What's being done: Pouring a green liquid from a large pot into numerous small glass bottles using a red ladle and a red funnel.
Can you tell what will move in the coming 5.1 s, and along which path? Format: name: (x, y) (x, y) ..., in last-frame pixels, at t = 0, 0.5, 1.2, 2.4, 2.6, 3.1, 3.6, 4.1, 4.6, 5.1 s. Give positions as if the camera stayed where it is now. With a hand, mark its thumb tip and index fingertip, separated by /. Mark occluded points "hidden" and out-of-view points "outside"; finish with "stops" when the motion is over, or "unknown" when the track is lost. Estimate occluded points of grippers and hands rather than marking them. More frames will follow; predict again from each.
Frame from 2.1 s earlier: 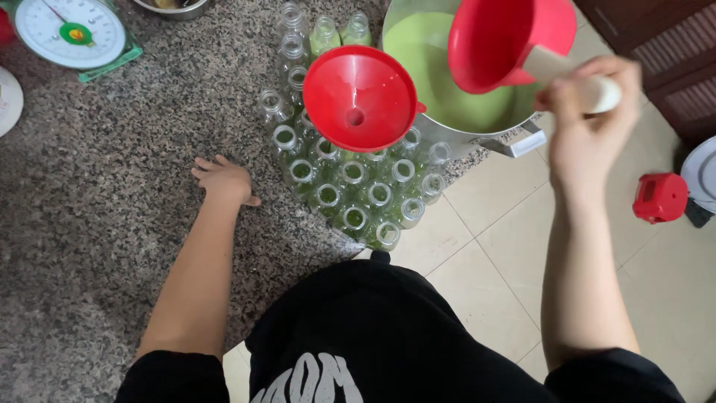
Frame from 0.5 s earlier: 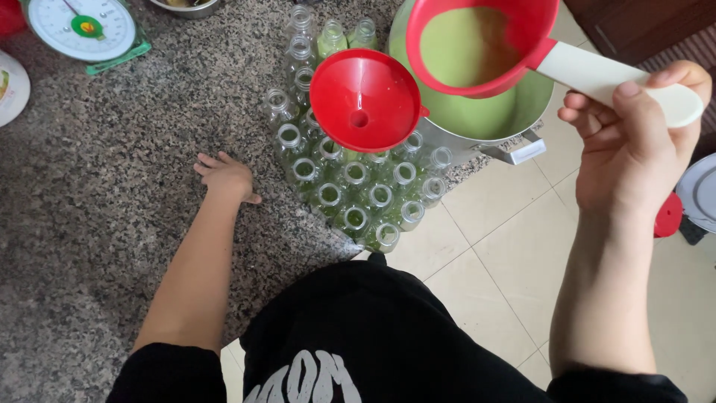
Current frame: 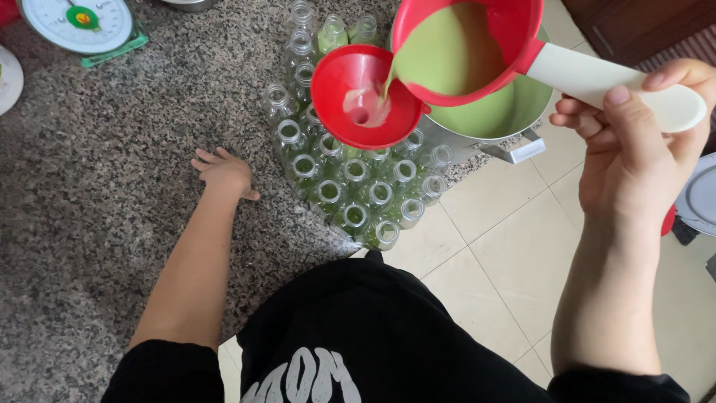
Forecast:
right hand: (621, 103)/(642, 100) (625, 102)/(648, 98) (634, 105)/(657, 97) (634, 107)/(657, 97) (634, 107)/(659, 96) (634, 106)/(658, 97) (635, 106)/(659, 97) (637, 108)/(662, 96) stops

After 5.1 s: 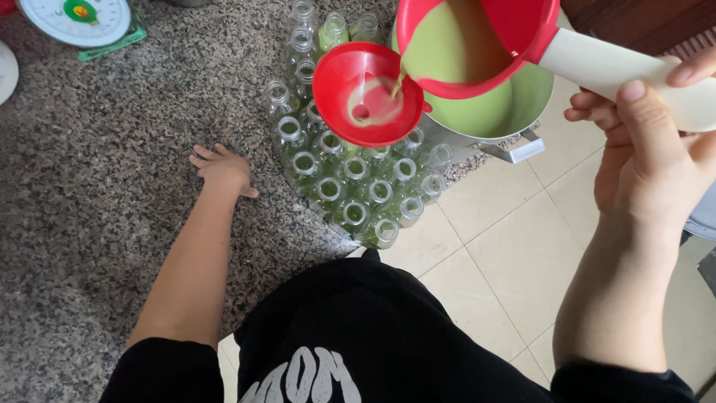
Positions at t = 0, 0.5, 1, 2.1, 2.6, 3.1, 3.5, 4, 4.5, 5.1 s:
red ladle with white handle: (502, 39) (502, 38) (500, 39) (493, 41) (494, 41) (493, 40) (493, 40) (491, 41) (487, 39) (534, 46)
left hand: (258, 193)/(215, 146) (258, 193)/(216, 146) (259, 194)/(215, 145) (258, 193)/(217, 145) (259, 192)/(216, 145) (259, 193)/(216, 145) (258, 192)/(217, 145) (258, 192)/(216, 145) (258, 192)/(216, 145) (202, 109)/(188, 102)
right hand: (636, 107)/(663, 92) (640, 106)/(665, 95) (635, 102)/(671, 88) (619, 97)/(649, 96) (621, 99)/(650, 97) (621, 98)/(656, 89) (621, 99)/(652, 92) (617, 106)/(648, 99) (617, 95)/(648, 93) (685, 105)/(681, 109)

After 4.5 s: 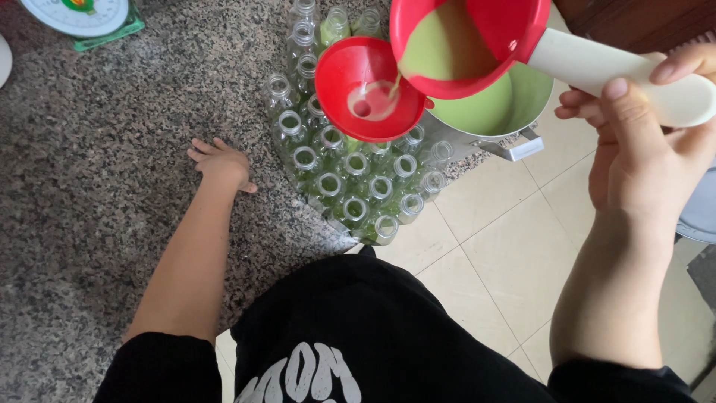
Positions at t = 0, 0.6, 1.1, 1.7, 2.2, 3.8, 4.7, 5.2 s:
red ladle with white handle: (492, 37) (537, 45) (554, 76) (550, 80) (555, 78) (519, 44) (522, 37) (517, 27)
red plastic funnel: (370, 90) (370, 90) (363, 80) (348, 61) (368, 81) (388, 112) stops
left hand: (257, 188)/(215, 140) (203, 103)/(188, 95) (310, 69)/(315, 65) (293, 67)/(308, 74) (311, 85)/(326, 94) (254, 185)/(209, 142) (257, 193)/(216, 147) (274, 228)/(208, 183)
right hand: (620, 95)/(651, 94) (685, 106)/(681, 110) (663, 146)/(675, 151) (658, 152)/(672, 154) (678, 153)/(690, 157) (658, 131)/(687, 137) (675, 142)/(707, 144) (642, 123)/(683, 121)

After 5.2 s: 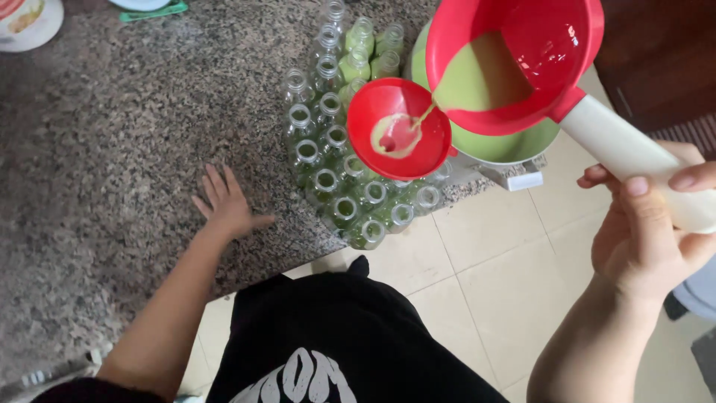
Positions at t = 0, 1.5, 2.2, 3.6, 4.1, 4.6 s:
red ladle with white handle: (526, 67) (502, 110) (508, 121) (498, 122) (504, 124) (497, 139)
left hand: (274, 221)/(221, 167) (286, 268)/(213, 215) stops
right hand: (631, 174)/(669, 178) (598, 181)/(639, 179) (597, 187)/(634, 188) (580, 190)/(615, 187) (575, 185)/(614, 191) (559, 211)/(594, 217)

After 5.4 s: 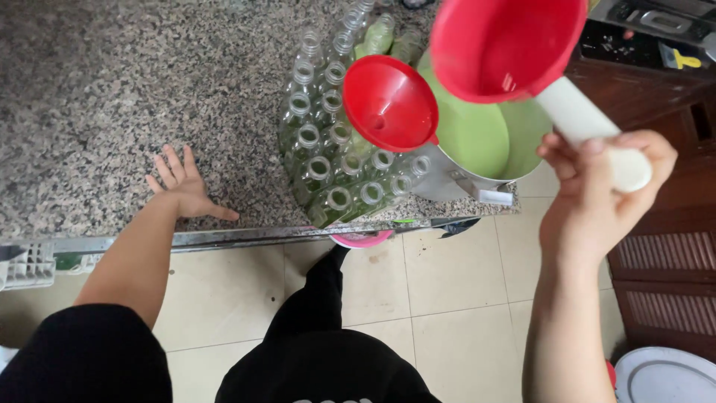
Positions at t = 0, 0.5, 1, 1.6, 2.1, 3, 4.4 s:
red ladle with white handle: (515, 47) (501, 81) (490, 118) (536, 77) (510, 78) (505, 72) (512, 66)
right hand: (596, 144)/(623, 143) (497, 152)/(497, 140) (557, 145)/(563, 138) (648, 145)/(662, 147) (616, 152)/(641, 148) (612, 143)/(639, 141) (619, 143)/(649, 140)

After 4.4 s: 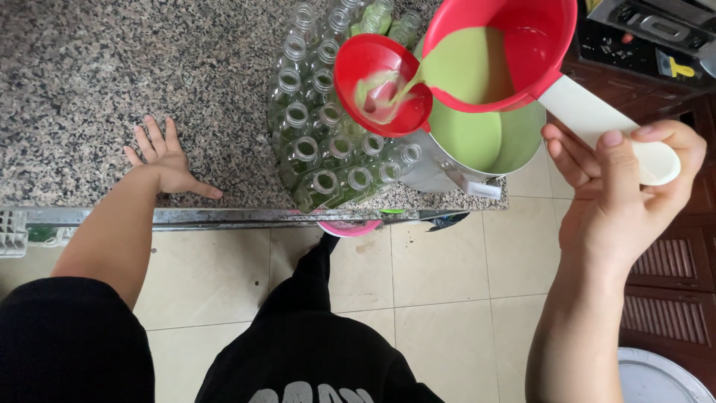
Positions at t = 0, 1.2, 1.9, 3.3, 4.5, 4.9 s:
red ladle with white handle: (511, 53) (516, 52) (514, 52) (522, 101) (522, 127) (527, 123)
red plastic funnel: (383, 85) (383, 85) (383, 85) (383, 85) (383, 58) (382, 55)
left hand: (220, 200)/(162, 119) (220, 200)/(162, 119) (219, 200)/(162, 118) (224, 182)/(161, 115) (324, 39)/(329, 46) (321, 37)/(331, 40)
right hand: (613, 140)/(642, 138) (614, 141)/(646, 141) (614, 139)/(645, 138) (584, 183)/(593, 189) (539, 208)/(543, 207) (538, 207)/(541, 207)

